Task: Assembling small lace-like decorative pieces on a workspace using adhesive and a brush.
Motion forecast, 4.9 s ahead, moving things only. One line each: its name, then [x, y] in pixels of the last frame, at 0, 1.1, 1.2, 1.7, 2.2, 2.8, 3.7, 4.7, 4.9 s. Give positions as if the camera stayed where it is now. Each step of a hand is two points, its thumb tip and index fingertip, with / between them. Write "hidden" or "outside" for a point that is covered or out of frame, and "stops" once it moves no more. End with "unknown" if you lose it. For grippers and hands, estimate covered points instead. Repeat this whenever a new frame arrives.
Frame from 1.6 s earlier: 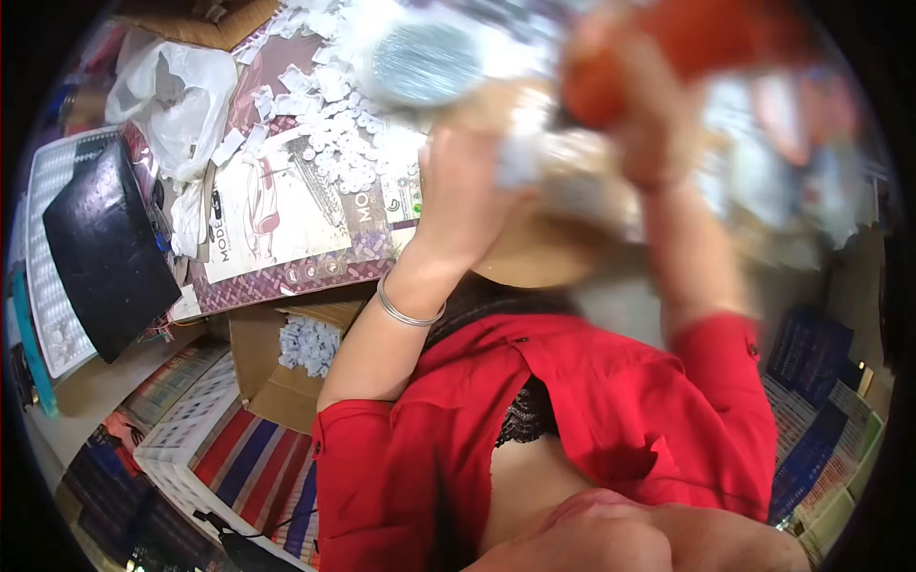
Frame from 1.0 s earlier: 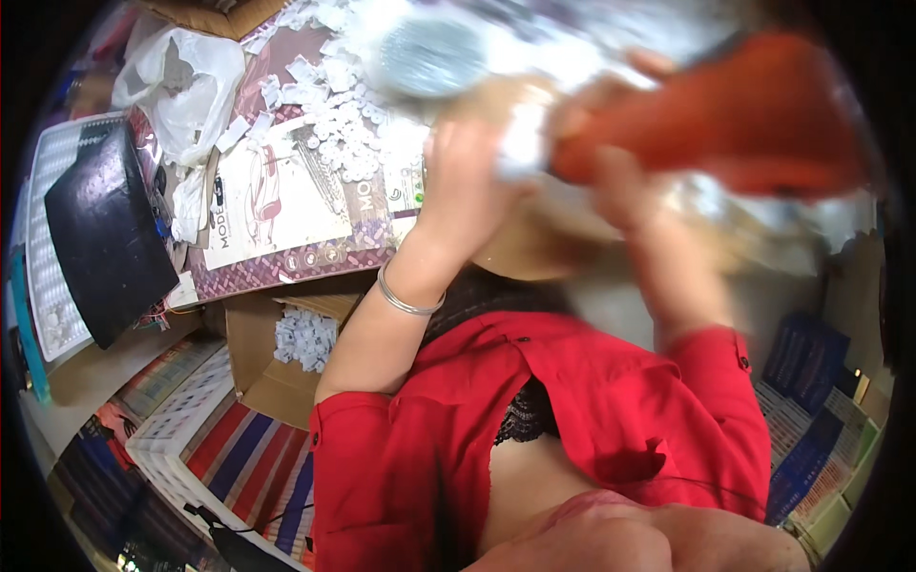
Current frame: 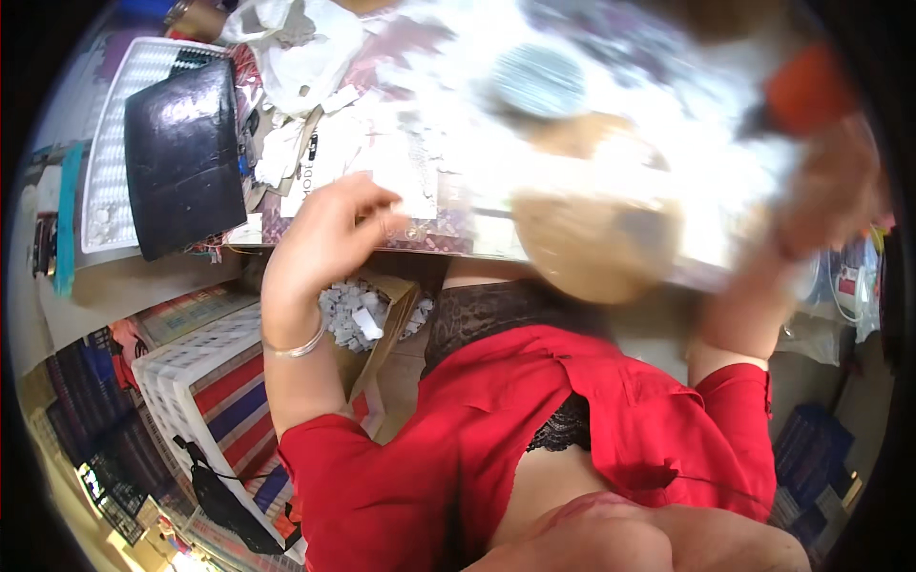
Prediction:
left hand: [399, 222]/[393, 196] [558, 191]/[568, 175] [565, 197]/[573, 178] [595, 201]/[587, 185] [594, 200]/[595, 179] [592, 235]/[591, 215] [588, 194]/[586, 175] [590, 236]/[590, 214] [589, 234]/[589, 214]

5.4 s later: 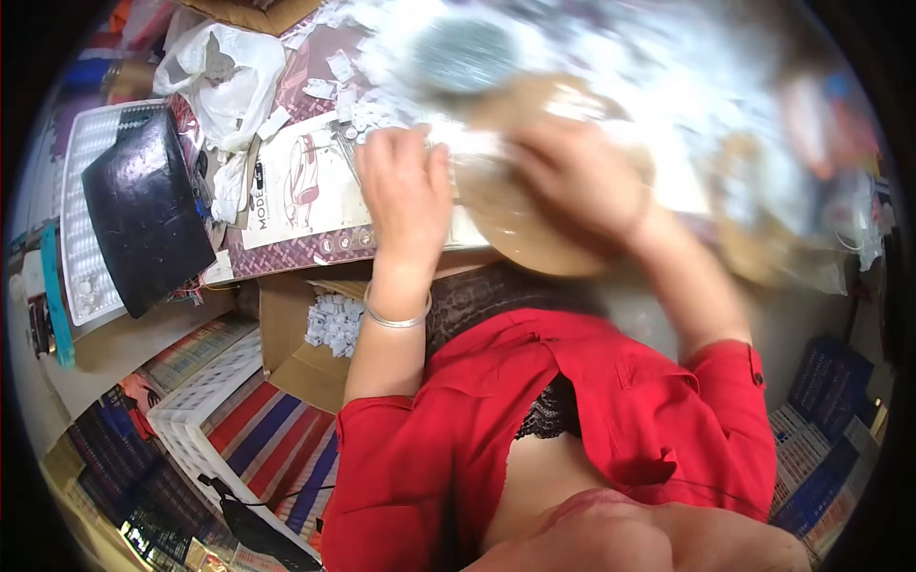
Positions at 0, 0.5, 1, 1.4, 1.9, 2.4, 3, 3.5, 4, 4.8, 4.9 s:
left hand: [453, 149]/[447, 140] [513, 177]/[532, 153] [520, 185]/[540, 158] [529, 188]/[551, 161] [524, 191]/[546, 161] [530, 185]/[555, 156] [565, 203]/[563, 181] [542, 166]/[541, 149] [547, 172]/[540, 116] [539, 176]/[562, 162] [534, 176]/[546, 166]
right hand: [515, 150]/[514, 140] [586, 138]/[586, 136] [566, 155]/[573, 148] [582, 164]/[572, 152] [570, 140]/[572, 144] [584, 160]/[582, 150] [587, 184]/[590, 175] [575, 141]/[571, 136] [560, 120]/[563, 107] [616, 124]/[614, 104] [613, 158]/[609, 134]

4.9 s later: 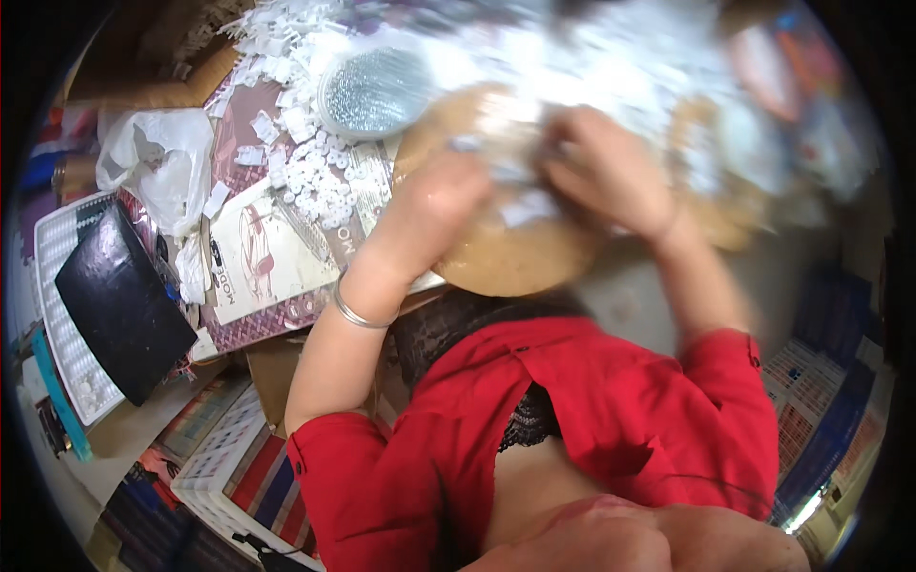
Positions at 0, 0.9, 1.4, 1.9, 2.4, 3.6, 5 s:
thin blue-handled brush: hidden [779, 200] [590, 160] [573, 196] hidden hidden hidden
left hand: [477, 196]/[487, 183] [482, 218]/[500, 205] [480, 192]/[481, 185] [493, 227]/[501, 217] [478, 172]/[475, 156] [489, 194]/[485, 177] [505, 217]/[504, 196]
right hand: [555, 160]/[546, 135] [795, 201]/[796, 199] [640, 163]/[635, 150] [652, 192]/[648, 182] [775, 199]/[791, 195] [539, 185]/[509, 166] [545, 211]/[538, 189]

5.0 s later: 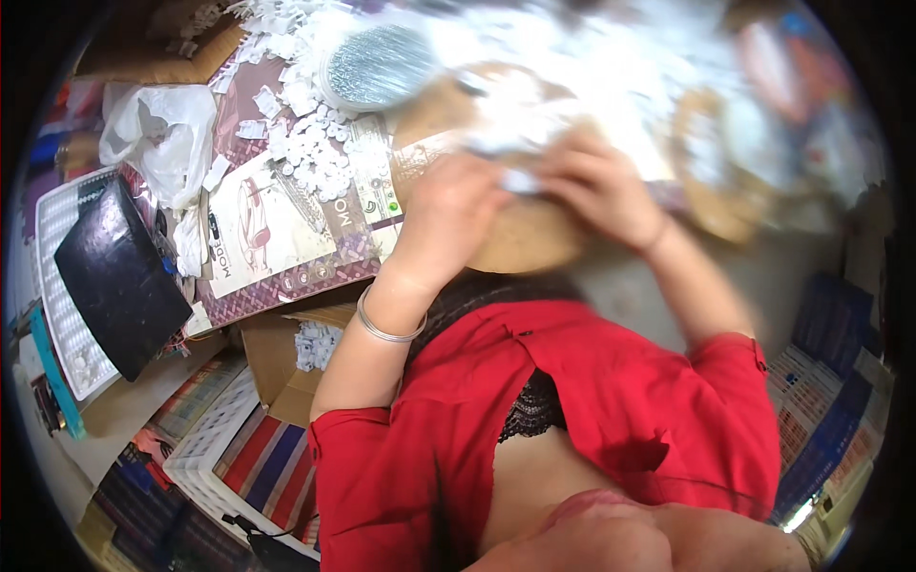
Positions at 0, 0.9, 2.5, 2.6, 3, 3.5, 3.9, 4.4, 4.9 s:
orange electric screwdriver: hidden hidden hidden hidden [664, 63] [664, 96] hidden hidden hidden
small white plastic gear housing: [518, 180] [519, 190] [521, 174] [500, 171] [509, 167] [504, 170] hidden hidden hidden
small white plastic gear housing: [494, 142] hidden [520, 136] [496, 143] [507, 147] hidden hidden hidden hidden
left hand: [503, 196]/[503, 175] [361, 61]/[350, 66] [516, 185]/[497, 136] [511, 186]/[493, 139] [513, 182]/[495, 141] [503, 192]/[489, 152] [287, 217]/[287, 199] [255, 143]/[245, 134] [234, 172]/[218, 151]
right hand: [543, 192]/[536, 169] [394, 50]/[405, 44] unknown

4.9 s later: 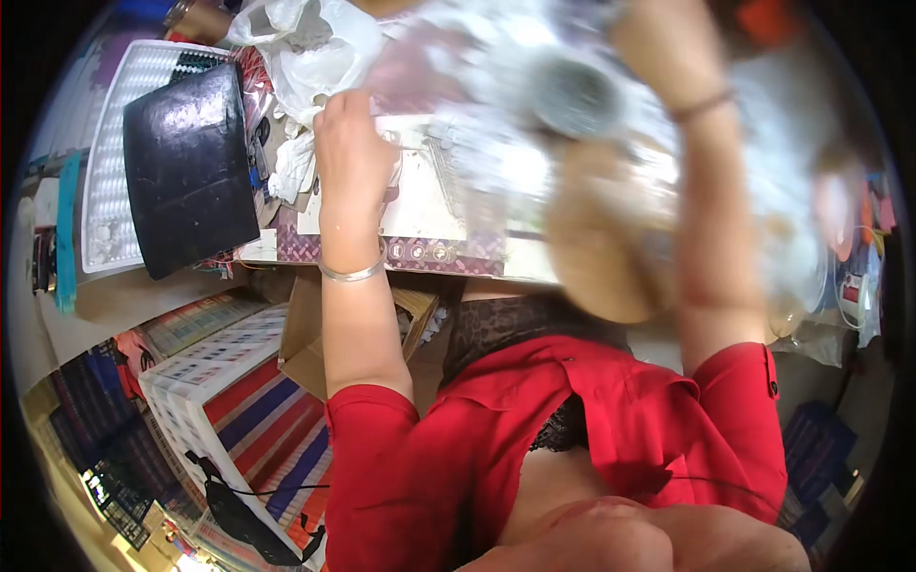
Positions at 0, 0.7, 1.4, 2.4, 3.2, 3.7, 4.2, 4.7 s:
small white plastic gear housing: hidden [601, 232] [658, 256] [658, 256] [658, 256] [658, 256] [658, 256] [655, 246]
small white plastic gear housing: hidden hidden [608, 195] [616, 203] [616, 203] [622, 205] [622, 208] [616, 201]
left hand: [380, 114]/[373, 85] [534, 197]/[523, 185] [597, 222]/[599, 207] [602, 259]/[606, 229] [603, 220]/[602, 198] [617, 216]/[620, 198] [617, 216]/[620, 197] [618, 241]/[619, 214]
right hand: [602, 3]/outside [597, 237]/[600, 218] [660, 187]/[662, 182] [675, 174]/[682, 173] [733, 224]/[737, 221] [712, 196]/[716, 193] [665, 201]/[668, 199] [715, 198]/[722, 195]

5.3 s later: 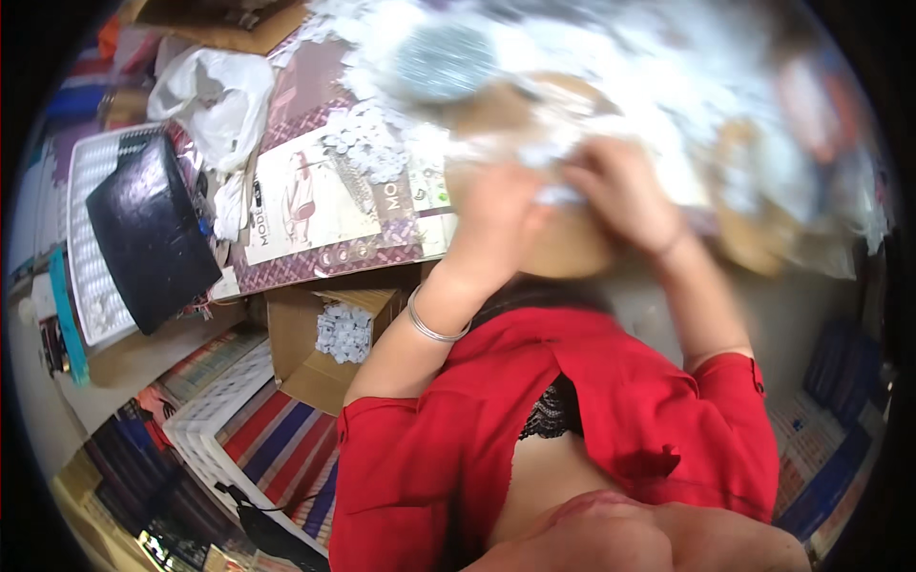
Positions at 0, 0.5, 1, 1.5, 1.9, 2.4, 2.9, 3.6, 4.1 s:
left hand: [541, 205]/[536, 184] [397, 151]/[392, 145] [513, 180]/[538, 159] [510, 182]/[531, 157] [517, 182]/[529, 156] [522, 180]/[537, 154] [546, 203]/[540, 184] [545, 181]/[535, 158] [528, 168]/[525, 145]
right hand: [570, 167]/[572, 165] [496, 139]/[494, 129] [553, 137]/[562, 136] [540, 140]/[558, 138] [542, 130]/[559, 133] [564, 154]/[559, 145] [575, 196]/[567, 185] [556, 119]/[557, 108] [541, 85]/[535, 74]

